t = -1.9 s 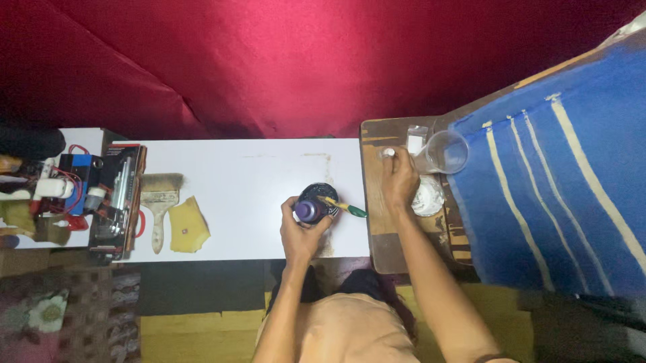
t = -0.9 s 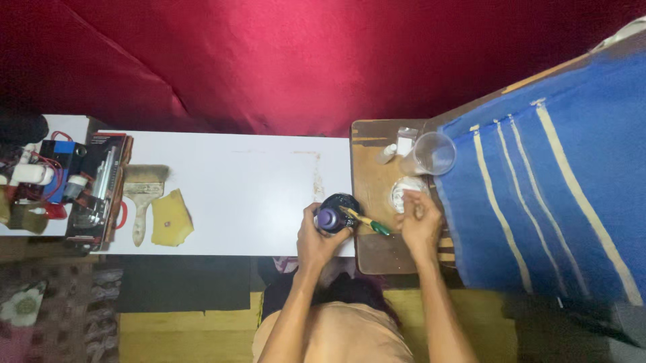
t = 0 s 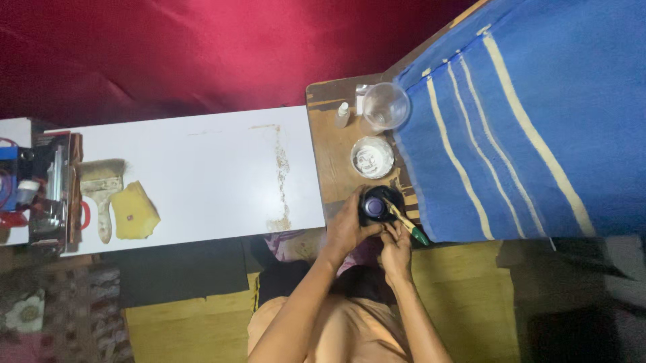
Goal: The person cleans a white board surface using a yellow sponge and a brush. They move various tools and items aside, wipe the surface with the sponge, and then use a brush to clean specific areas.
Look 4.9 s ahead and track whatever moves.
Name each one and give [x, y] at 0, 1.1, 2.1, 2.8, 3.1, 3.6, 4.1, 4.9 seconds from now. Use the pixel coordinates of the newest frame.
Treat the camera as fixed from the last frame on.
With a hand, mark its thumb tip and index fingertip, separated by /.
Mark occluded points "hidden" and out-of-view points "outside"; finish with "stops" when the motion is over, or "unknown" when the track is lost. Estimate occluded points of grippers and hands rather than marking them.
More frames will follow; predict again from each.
purple-capped bottle with black cup and green-handled brush: [378, 206] [375, 193] stops
small yellow sponge: [134, 212] [66, 219] [269, 172] [246, 127] [244, 140] [208, 182] [148, 193] [91, 187]
wide paintbrush with pale handle: [102, 190] [102, 190] [102, 190] [102, 190] [102, 190] [102, 190] [123, 188] [108, 212]
left hand: [383, 228]/[363, 186] [127, 250]/[113, 244] [224, 217]/[215, 178] [223, 207]/[218, 178] [222, 204]/[220, 177] [164, 195]/[149, 183] [146, 208]/[134, 206] [111, 231]/[113, 222]
right hand: [387, 235]/[393, 220] [120, 238]/[129, 199] [283, 190]/[290, 164] [253, 142]/[257, 117] [254, 159]/[257, 132] [232, 201]/[239, 170] [181, 202]/[194, 173] [143, 190]/[148, 162]

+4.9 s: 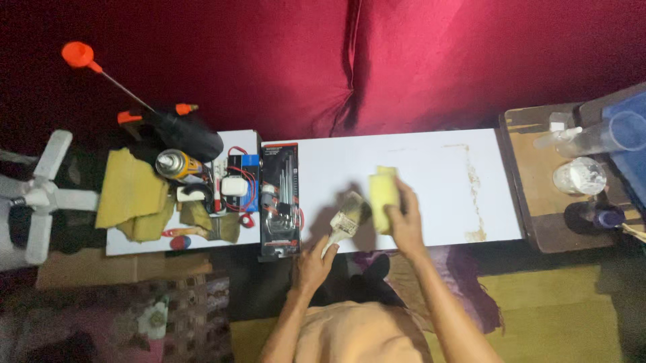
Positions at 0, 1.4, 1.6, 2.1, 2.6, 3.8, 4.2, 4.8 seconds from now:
small yellow sponge: [384, 200] [334, 205] [332, 199] [336, 198] [332, 202] [341, 196] [360, 194] [374, 189]
wide paintbrush with pale handle: [344, 224] [394, 212] [434, 134] [452, 121] [416, 146] [392, 237] [512, 240] [505, 171]
left hand: [335, 242]/[327, 233] [351, 226]/[344, 199] [345, 223]/[342, 198] [347, 216]/[344, 192] [345, 218]/[343, 197] [354, 217]/[352, 194] [373, 218]/[368, 188] [384, 210]/[381, 182]
right hand: [386, 204]/[390, 177] [393, 218]/[392, 208] [434, 129]/[435, 121] [447, 119]/[449, 119] [418, 155]/[413, 142] [393, 250]/[394, 235] [508, 246]/[518, 234] [507, 175]/[507, 156]

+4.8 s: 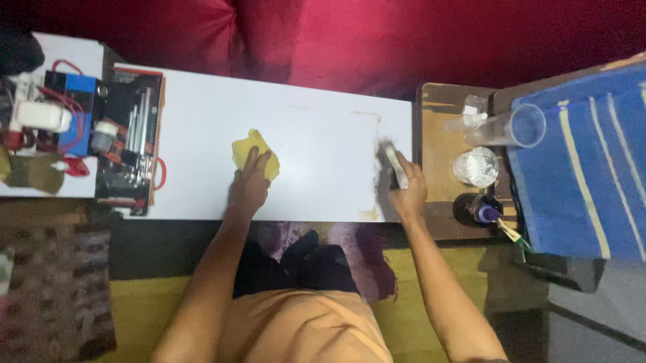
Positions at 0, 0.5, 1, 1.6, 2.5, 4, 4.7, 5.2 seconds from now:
small yellow sponge: [255, 156] [253, 163] [255, 157] [249, 138] [275, 161] [280, 172] [275, 167] [258, 154]
wide paintbrush with pale handle: [395, 163] [361, 218] [332, 229] [347, 118] [397, 205] [371, 232] [346, 212] [301, 227]
left hand: [264, 182]/[265, 150] [260, 182]/[264, 155] [259, 182]/[265, 155] [249, 157]/[259, 141] [276, 183]/[286, 165] [287, 195]/[289, 172] [283, 188]/[285, 167] [265, 180]/[268, 157]
right hand: [392, 168]/[396, 148] [368, 229]/[353, 210] [333, 230]/[325, 211] [341, 120]/[335, 115] [393, 210]/[409, 200] [377, 229]/[357, 220] [342, 220]/[334, 215] [305, 238]/[295, 228]

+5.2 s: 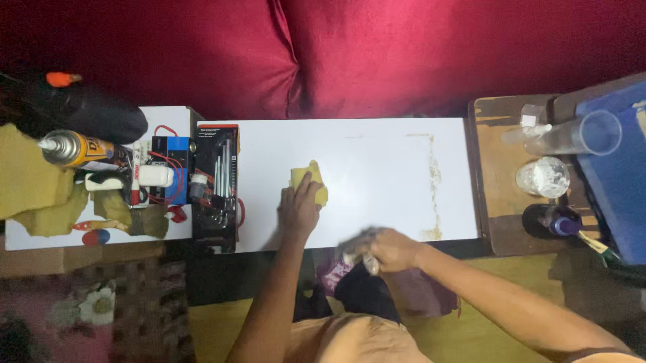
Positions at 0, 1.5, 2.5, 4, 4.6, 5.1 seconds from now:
small yellow sponge: [309, 185] [310, 185] [351, 198] [357, 203] [361, 209] [350, 213]
wide paintbrush with pale handle: [360, 250] [417, 170] [419, 231] [457, 252] [467, 266] [517, 261]
left hand: [318, 208]/[318, 186] [324, 206]/[323, 181] [356, 224]/[363, 198] [357, 223]/[369, 204] [362, 232]/[374, 212] [341, 235]/[357, 221]
right hand: [366, 260]/[354, 251] [410, 175]/[412, 173] [428, 238]/[410, 225] [452, 259]/[452, 240] [460, 271]/[471, 256] [509, 263]/[525, 257]

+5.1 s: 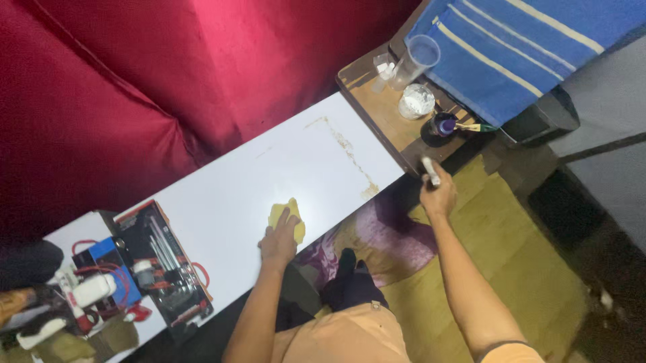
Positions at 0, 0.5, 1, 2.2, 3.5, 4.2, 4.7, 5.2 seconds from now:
small yellow sponge: [287, 221] [270, 180] [251, 195] [231, 252] [258, 241] [255, 237] stops
wide paintbrush with pale handle: [430, 169] [383, 181] [339, 154] [299, 198] [346, 211] [312, 158] [309, 211] [308, 233]
left hand: [291, 244]/[297, 223] [279, 200]/[280, 173] [258, 204]/[258, 184] [247, 267]/[227, 245] [287, 245]/[260, 227] [286, 241]/[260, 221] [281, 239]/[256, 218] [266, 250]/[253, 222]
right hand: [426, 176]/[433, 163] [383, 185]/[386, 169] [345, 155]/[330, 142] [308, 209]/[280, 199] [362, 213]/[343, 201] [315, 155]/[303, 151] [312, 209]/[301, 203] [315, 230]/[296, 221]

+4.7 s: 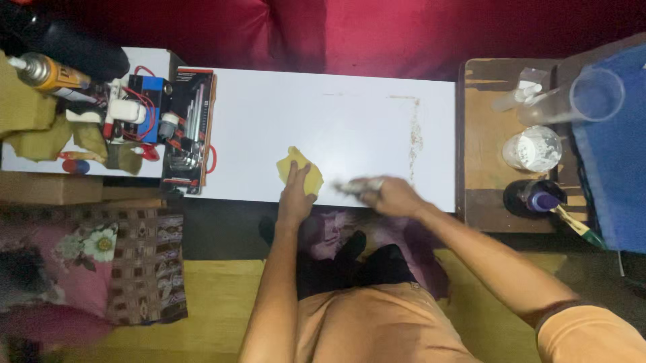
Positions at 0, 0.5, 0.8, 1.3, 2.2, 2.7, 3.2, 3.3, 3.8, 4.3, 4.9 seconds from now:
small yellow sponge: [300, 172] [296, 170] [264, 156] [251, 141] [236, 134] [225, 142] stops
wide paintbrush with pale handle: [357, 188] [342, 204] [418, 172] [309, 159] [293, 135] [296, 148] stops
yellow aerosol can: [57, 77] [57, 77] [57, 77] [57, 77] [57, 77] [57, 78] [84, 80] [76, 75] [45, 78] [74, 98] [149, 125]
large yellow sponge sheet: [23, 101] [23, 101] [23, 101] [23, 101] [23, 101] [23, 101] [23, 101] [23, 101] [23, 101] [29, 89] [99, 102]
left hand: [315, 196]/[307, 163] [296, 195]/[302, 164] [260, 182]/[268, 152] [242, 164]/[250, 139] [214, 142]/[213, 132] [15, 86]/[6, 78] [40, 78]/[36, 62] [29, 77]/[25, 60] outside [19, 109]/outside [82, 134]/[24, 76]
right hand: [358, 195]/[353, 180] [346, 214]/[337, 193] [404, 187]/[414, 175] [288, 148]/[300, 145] [257, 126]/[263, 115] [62, 107]/[65, 78] [25, 85]/[48, 56] [17, 83]/[40, 53] outside [4, 101]/[26, 62] [92, 128]/[127, 101]

